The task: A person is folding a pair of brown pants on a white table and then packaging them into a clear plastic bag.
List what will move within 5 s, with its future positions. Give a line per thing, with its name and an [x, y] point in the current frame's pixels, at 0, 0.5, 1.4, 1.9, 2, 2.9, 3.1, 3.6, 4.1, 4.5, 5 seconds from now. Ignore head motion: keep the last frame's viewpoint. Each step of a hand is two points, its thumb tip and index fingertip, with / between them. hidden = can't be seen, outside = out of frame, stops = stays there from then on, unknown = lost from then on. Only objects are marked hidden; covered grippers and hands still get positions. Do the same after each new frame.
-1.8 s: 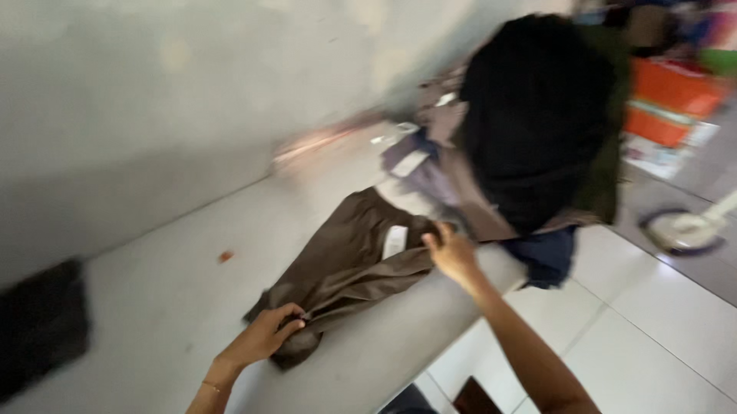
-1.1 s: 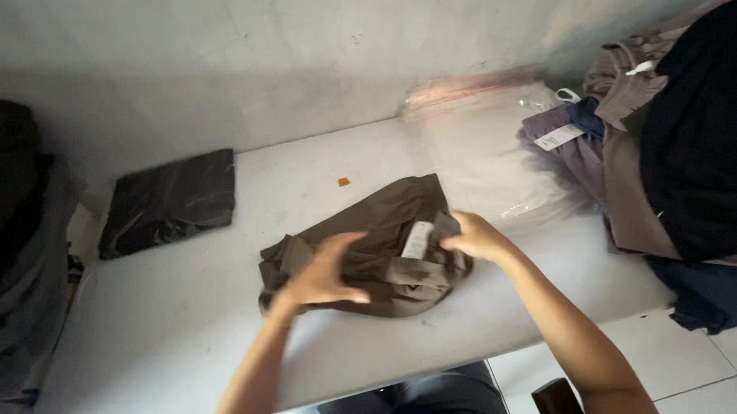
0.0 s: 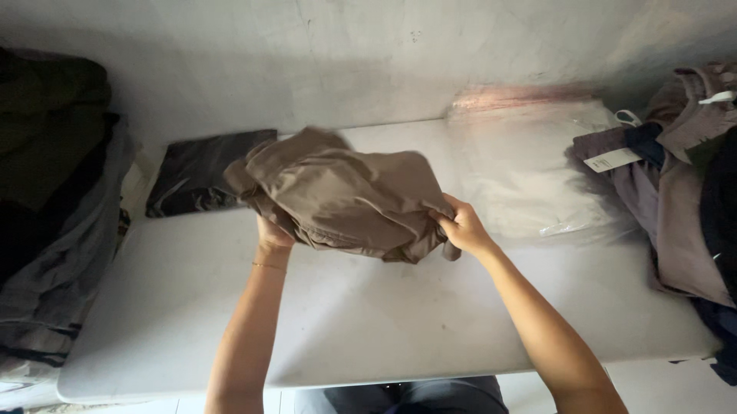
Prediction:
brown pants: [351, 201] [409, 300] [386, 278] [377, 282] [367, 274] [364, 275] [370, 273] [377, 275] [378, 267] [377, 263] [379, 259]
left hand: [297, 229]/[329, 249] [268, 250]/[303, 284] [306, 238]/[284, 221] [334, 278]/[338, 277] [314, 266]/[314, 258] [299, 257]/[283, 259] [296, 259]/[281, 261] [309, 228]/[300, 234] [288, 254]/[279, 261] [286, 335]/[278, 321] [252, 283]/[257, 277]
right hand: [427, 217]/[425, 209] [457, 243]/[453, 230] [467, 211]/[468, 203] [441, 212]/[439, 201] [449, 212]/[466, 205] [462, 228]/[467, 234] [474, 261]/[480, 264] [454, 221]/[467, 225] [466, 228]/[480, 236] [467, 259]/[472, 254] [487, 277]/[491, 269]

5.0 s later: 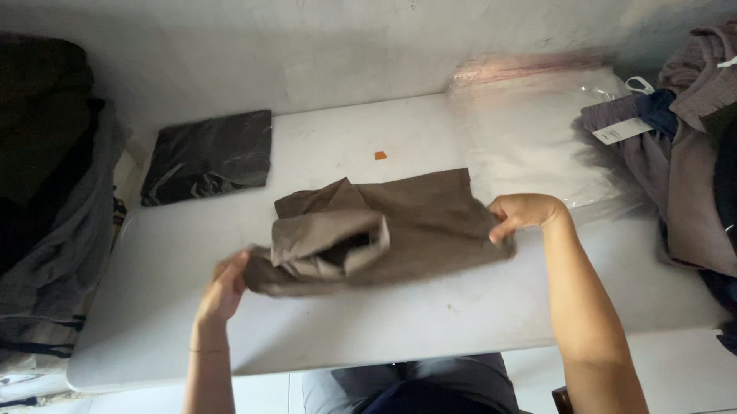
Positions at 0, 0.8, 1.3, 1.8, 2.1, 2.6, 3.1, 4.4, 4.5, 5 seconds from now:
brown pants: [378, 236] [379, 259] [377, 244] [387, 236] [386, 235] [382, 237] [382, 236] [384, 253] stops
left hand: [250, 264]/[255, 258] [298, 206]/[284, 224] [287, 207]/[273, 204] [347, 224]/[339, 213] [381, 318]/[404, 305] [347, 328]/[359, 310] [289, 255]/[277, 249] [270, 244]/[268, 260] [285, 223]/[278, 233] [300, 218]/[293, 212]
right hand: [488, 251]/[492, 243] [452, 187]/[470, 188] [456, 175]/[465, 168] [458, 195]/[478, 171] [461, 202]/[473, 171] [472, 291]/[458, 256] [484, 288]/[473, 265] [474, 236]/[486, 237] [460, 219]/[475, 225] [460, 200]/[462, 189]

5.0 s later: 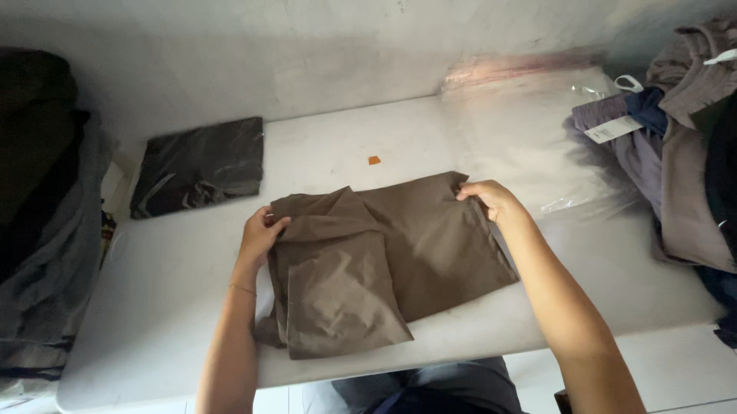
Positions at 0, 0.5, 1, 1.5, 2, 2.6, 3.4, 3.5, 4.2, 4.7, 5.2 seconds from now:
brown pants: [382, 259] [382, 258] [383, 251] [380, 251] [373, 244] [372, 245] [372, 249] [372, 243] [386, 247] [385, 245] [375, 243]
left hand: [294, 226]/[286, 219] [290, 212]/[288, 214] [286, 220]/[274, 220] [293, 226]/[274, 219] [287, 228]/[263, 190] [466, 299]/[462, 303] [464, 282]/[465, 275] [437, 241]/[439, 235] [410, 195]/[396, 183] [403, 195]/[398, 191] [446, 231]/[437, 209]
right hand: [455, 202]/[457, 191] [448, 213]/[465, 212] [444, 197]/[460, 182] [389, 248]/[388, 221] [418, 225]/[431, 201] [455, 182]/[459, 184] [461, 174]/[459, 169] [455, 170]/[462, 173] [461, 177]/[466, 175] [450, 180]/[466, 167] [435, 193]/[442, 177]

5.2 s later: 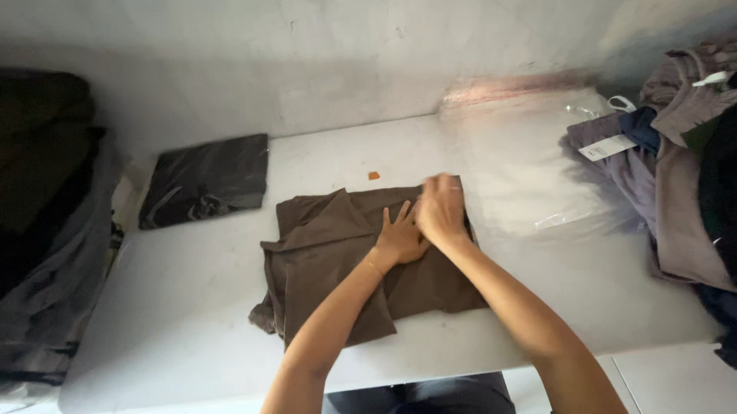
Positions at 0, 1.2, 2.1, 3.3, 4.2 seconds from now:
left hand: [437, 243]/[429, 222] [298, 276]/[257, 267] [433, 281]/[438, 222] [274, 216]/[272, 218] [282, 223]/[271, 205]
right hand: [427, 207]/[434, 192] [416, 225]/[426, 206] [452, 195]/[442, 212] [462, 178]/[468, 188] [455, 190]/[459, 184]

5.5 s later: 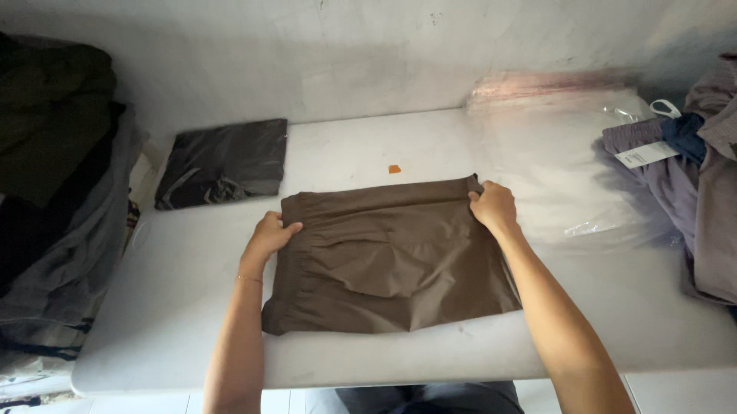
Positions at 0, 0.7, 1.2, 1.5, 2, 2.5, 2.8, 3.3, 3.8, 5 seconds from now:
left hand: [301, 226]/[282, 221] [298, 246]/[280, 244] [303, 271]/[283, 245] [295, 266]/[273, 243] [286, 283]/[271, 256] [288, 289]/[275, 275] [286, 286]/[272, 281] [290, 278]/[274, 262] [304, 266]/[288, 240] [355, 224]/[349, 208]
right hand: [471, 200]/[484, 197] [466, 215]/[480, 204] [496, 272]/[499, 243] [493, 263]/[497, 245] [496, 272]/[495, 244] [497, 249]/[496, 239] [505, 315]/[508, 311] [518, 306]/[526, 308] [521, 276]/[525, 283] [405, 228]/[414, 207]

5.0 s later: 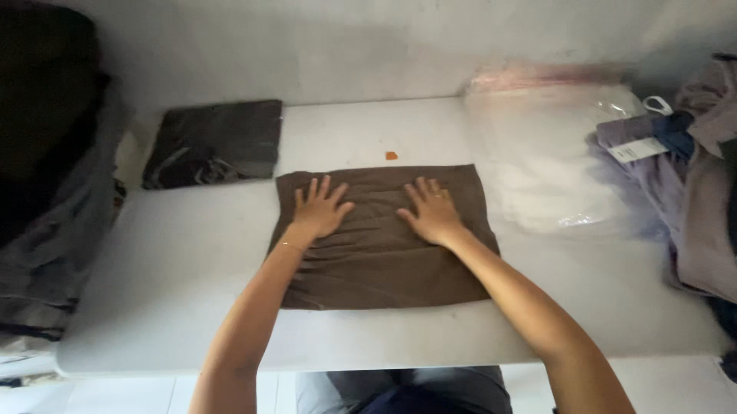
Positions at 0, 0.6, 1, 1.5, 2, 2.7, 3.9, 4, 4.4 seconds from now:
brown pants: [382, 238] [380, 235] [381, 236] [382, 235] [381, 234] [385, 238] [387, 262] [383, 262] [401, 242]
left hand: [353, 208]/[346, 192] [310, 175]/[304, 179] [312, 173]/[304, 174] [312, 174]/[302, 173] [334, 198]/[327, 180] [332, 295]/[321, 260] [284, 283]/[288, 280] [271, 264]/[268, 278] [281, 215]/[278, 225]
right hand: [402, 213]/[411, 193] [426, 198]/[443, 181] [426, 200]/[441, 180] [425, 199]/[450, 177] [425, 199]/[451, 178] [429, 189]/[444, 166] [437, 182]/[429, 177] [455, 177]/[447, 170] [511, 151]/[499, 142]

